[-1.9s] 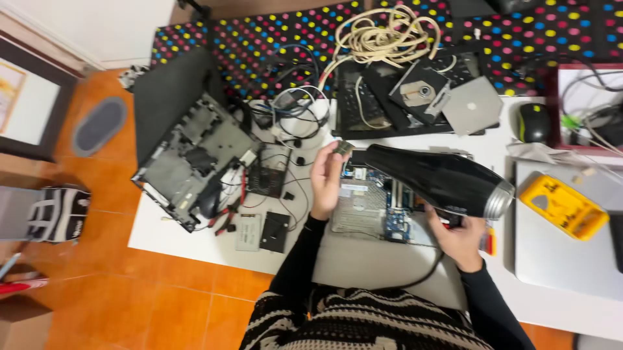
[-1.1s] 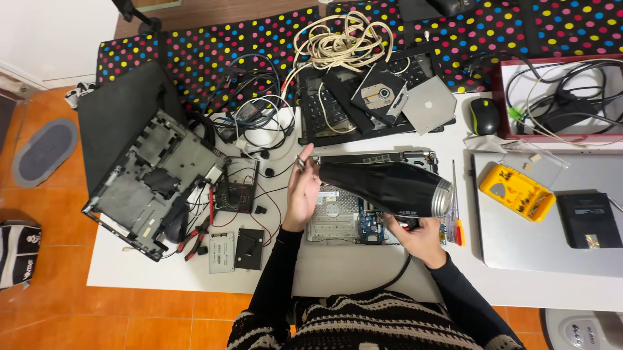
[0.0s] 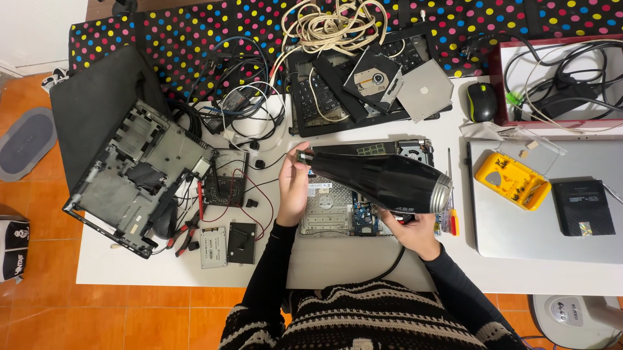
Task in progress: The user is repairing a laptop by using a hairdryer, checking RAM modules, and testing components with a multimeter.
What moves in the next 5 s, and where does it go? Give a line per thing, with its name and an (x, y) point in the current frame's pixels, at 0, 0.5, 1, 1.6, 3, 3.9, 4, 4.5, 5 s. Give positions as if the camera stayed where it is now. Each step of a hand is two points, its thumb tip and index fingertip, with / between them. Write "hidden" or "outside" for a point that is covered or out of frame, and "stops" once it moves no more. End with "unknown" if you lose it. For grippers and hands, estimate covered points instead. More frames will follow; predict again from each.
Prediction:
left hand: (300, 159)/(307, 145) (307, 163)/(301, 145) (311, 166)/(302, 145) (313, 167)/(306, 146) (319, 173)/(312, 152) stops

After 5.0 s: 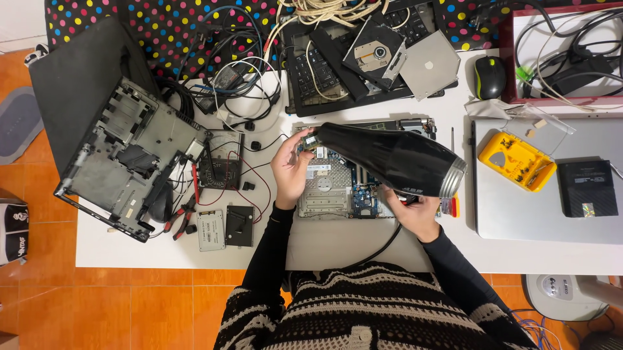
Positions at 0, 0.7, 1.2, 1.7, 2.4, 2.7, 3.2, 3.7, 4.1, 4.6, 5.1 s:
green RAM module: (310, 140) (293, 134) (293, 134) (295, 136) (299, 134) (305, 133) (311, 138) (311, 139) (312, 138) (309, 141) (301, 134)
left hand: (315, 151)/(307, 130) (290, 144)/(282, 126) (283, 143)/(279, 124) (288, 143)/(283, 123) (294, 135)/(302, 122) (313, 143)/(315, 123) (316, 145)/(314, 135) (318, 147)/(313, 137) (319, 147)/(315, 137) (320, 149)/(315, 137) (306, 142)/(301, 133)

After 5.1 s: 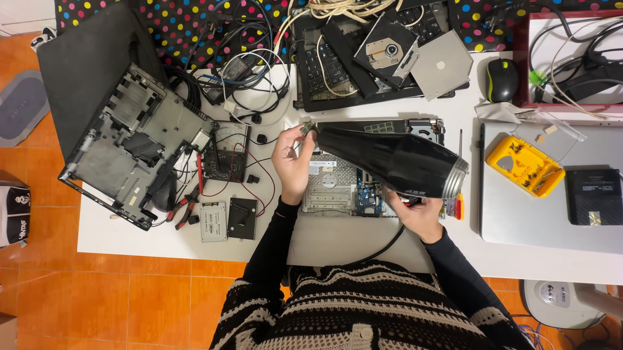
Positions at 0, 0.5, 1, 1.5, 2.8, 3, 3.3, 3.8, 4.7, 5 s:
black hair dryer: (397, 162) (395, 165) (394, 164) (393, 162) (391, 162) (391, 163) (395, 157) (400, 154) (406, 77) (310, 61)
green RAM module: (308, 128) (305, 130) (309, 128) (309, 127) (312, 128) (312, 127) (301, 126) (305, 129) (273, 160) (269, 196)
left hand: (313, 136)/(307, 127) (308, 136)/(299, 131) (307, 137)/(296, 138) (306, 136)/(293, 140) (309, 137)/(297, 143) (307, 136)/(295, 142) (297, 132)/(286, 136) (301, 133)/(292, 131) (264, 158)/(256, 138) (263, 193)/(254, 176)
right hand: (387, 190)/(392, 179) (387, 192)/(395, 177) (386, 191)/(391, 178) (386, 190)/(389, 180) (387, 190)/(388, 182) (386, 192)/(392, 180) (388, 187)/(391, 178) (391, 184)/(397, 178) (400, 123)/(403, 98) (307, 50)/(312, 45)

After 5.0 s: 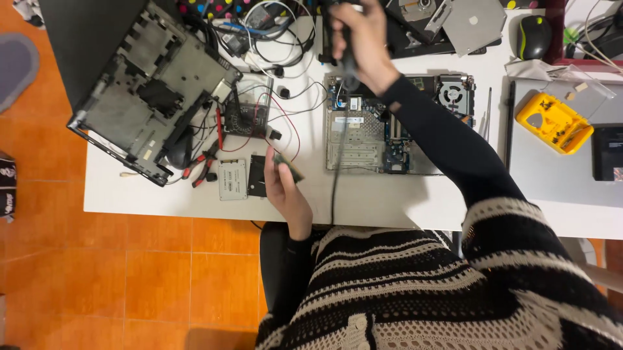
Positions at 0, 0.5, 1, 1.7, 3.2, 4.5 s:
black hair dryer: (343, 19) outside outside outside stops
green RAM module: (288, 168) (279, 178) (282, 183) (320, 146) (332, 72) (339, 73)
left hand: (283, 165)/(273, 147) (274, 178)/(260, 162) (277, 182)/(262, 167) (316, 145)/(305, 127) (331, 71)/(321, 52) (339, 72)/(328, 50)
right hand: (336, 10)/(340, 6) outside outside (446, 47)/(441, 31) (402, 147)/(393, 135) (399, 147)/(391, 137)

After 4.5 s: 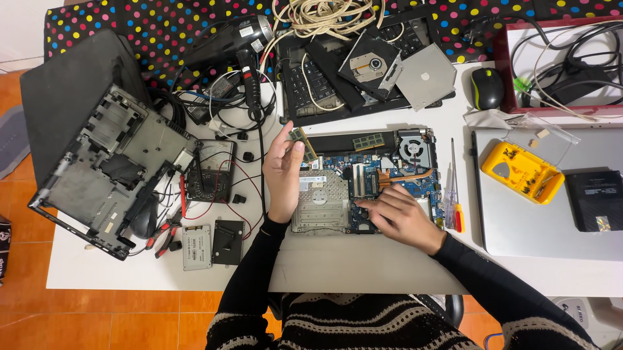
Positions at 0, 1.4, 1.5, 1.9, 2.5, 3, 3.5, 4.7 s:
green RAM module: (303, 144) (304, 143) (305, 142) (302, 139) (296, 138) (297, 130) (303, 136) (319, 154)
green RAM module: (368, 141) (368, 141) (368, 141) (368, 141) (368, 141) (358, 148) (361, 148) (388, 159)
left hand: (301, 145)/(291, 123) (302, 143)/(293, 122) (303, 143)/(293, 123) (302, 142)/(291, 122) (295, 142)/(288, 123) (297, 144)/(285, 122) (300, 149)/(292, 127) (318, 166)/(318, 143)
right hand: (371, 211)/(362, 202) (371, 210)/(361, 201) (371, 210)/(361, 201) (370, 209)/(360, 200) (383, 190)/(375, 182) (372, 152)/(370, 138) (367, 151)/(370, 139) (394, 159)/(394, 148)

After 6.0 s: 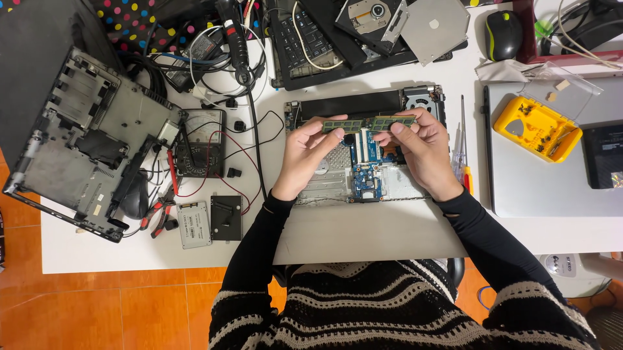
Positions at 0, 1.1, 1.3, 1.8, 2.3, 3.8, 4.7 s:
green RAM module: (341, 126) (340, 129) (328, 120) (340, 127) (344, 133) (336, 107) (341, 112)
green RAM module: (394, 123) (390, 123) (390, 122) (389, 123) (386, 125) (386, 103) (375, 105)
left hand: (339, 134)/(346, 122) (338, 136)/(332, 120) (334, 132)/(333, 126) (342, 138)/(344, 116) (346, 141)/(351, 125) (337, 116)/(334, 100) (338, 117)/(333, 107)
right hand: (398, 125)/(395, 119) (393, 128)/(390, 114) (392, 127)/(390, 101) (391, 128)/(392, 104) (387, 128)/(389, 112) (392, 102)/(390, 96) (376, 112)/(378, 94)

